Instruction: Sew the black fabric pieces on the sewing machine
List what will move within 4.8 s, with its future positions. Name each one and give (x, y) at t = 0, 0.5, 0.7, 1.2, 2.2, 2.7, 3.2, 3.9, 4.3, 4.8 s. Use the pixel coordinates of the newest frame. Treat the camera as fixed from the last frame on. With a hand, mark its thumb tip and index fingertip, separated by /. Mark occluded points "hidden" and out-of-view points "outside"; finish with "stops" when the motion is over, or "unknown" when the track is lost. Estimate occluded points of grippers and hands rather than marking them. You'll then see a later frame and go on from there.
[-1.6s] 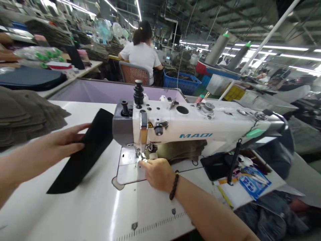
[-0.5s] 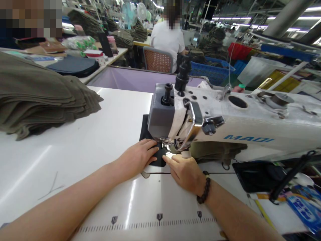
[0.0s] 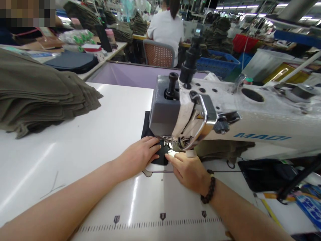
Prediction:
black folded fabric piece: (152, 134) (151, 134) (149, 130) (148, 124) (129, 150) (129, 154) (131, 156) (132, 155) (133, 145) (134, 137)
left hand: (160, 154)/(159, 151) (161, 159)/(162, 161) (160, 154)/(162, 155) (160, 149)/(162, 150) (162, 159)/(159, 160) (164, 161)/(162, 158) (162, 173)/(159, 176) unknown
right hand: (174, 165)/(165, 157) (174, 164)/(167, 159) (173, 163)/(165, 152) (174, 162)/(165, 150) (175, 160)/(165, 151) (174, 160)/(165, 150) (176, 171)/(169, 170) (172, 173)/(170, 175) (174, 166)/(166, 157) (184, 153)/(193, 159)

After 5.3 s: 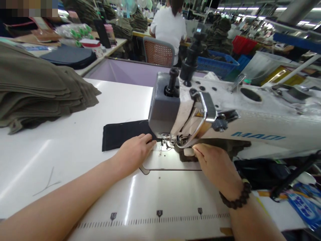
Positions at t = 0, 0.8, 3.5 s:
black fabric piece with olive reverse: (203, 147) (201, 154) hidden
left hand: (151, 147)/(154, 146) (147, 154)/(153, 147) unknown

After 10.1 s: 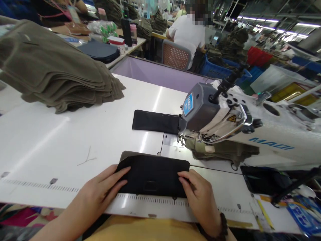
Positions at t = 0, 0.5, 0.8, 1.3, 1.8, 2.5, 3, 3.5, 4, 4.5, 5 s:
left hand: (124, 184)/(130, 168) (127, 182)/(130, 167) (123, 183)/(127, 164) (121, 183)/(126, 165) (121, 182)/(125, 165) (124, 175)/(129, 165) (123, 175)/(129, 166) (123, 176)/(129, 166) (121, 178)/(129, 167) (121, 179)/(129, 166) (122, 173)/(127, 167)
right hand: (184, 178)/(178, 176) (185, 182)/(180, 178) (186, 179)/(180, 174) (185, 176)/(180, 171) stops

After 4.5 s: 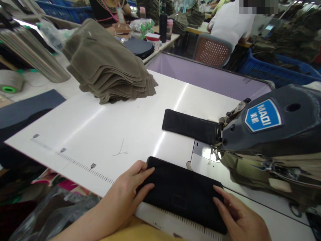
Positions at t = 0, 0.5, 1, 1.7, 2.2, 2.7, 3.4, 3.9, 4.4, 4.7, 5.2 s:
black fabric piece with olive reverse: (184, 193) (182, 191) (182, 189) (180, 187) (180, 187) (185, 177) (204, 157) (204, 153) (204, 152) (205, 150) (204, 145)
left hand: (149, 181)/(157, 169) (152, 176)/(156, 169) (167, 188)/(168, 170) (180, 195)/(181, 175) (175, 196)/(173, 162) (182, 198)/(181, 175) (207, 158)/(206, 146) (209, 154)/(206, 146) (209, 153)/(204, 147) (209, 151)/(207, 145) (213, 170)/(208, 169)
right hand: (216, 200)/(213, 189) (216, 198)/(212, 187) (214, 198)/(198, 187) (188, 200)/(182, 179) (186, 201)/(182, 176) (193, 200)/(196, 176) (218, 180)/(211, 170) (213, 177)/(211, 163) (213, 176)/(211, 162) (212, 174)/(210, 160) (214, 180)/(210, 170)

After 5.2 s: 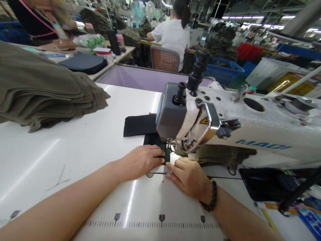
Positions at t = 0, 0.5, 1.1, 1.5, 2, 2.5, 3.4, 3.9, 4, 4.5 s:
black folded fabric piece: (144, 125) (144, 125) (144, 125) (109, 148) (103, 155) (103, 156) (109, 144) (112, 137) (112, 137) (123, 109)
black fabric piece with olive reverse: (156, 144) (152, 136) (152, 131) (142, 150) (139, 154) (141, 158) (142, 143) (141, 135) (141, 136) (145, 107)
left hand: (164, 165)/(163, 165) (163, 154)/(163, 155) (163, 150)/(162, 152) (163, 160)/(160, 159) unknown
right hand: (167, 174)/(166, 166) (167, 165)/(166, 156) (167, 164)/(166, 155) (173, 162)/(166, 156) (176, 164)/(169, 162) (174, 176)/(170, 178) (175, 165)/(168, 156) stops

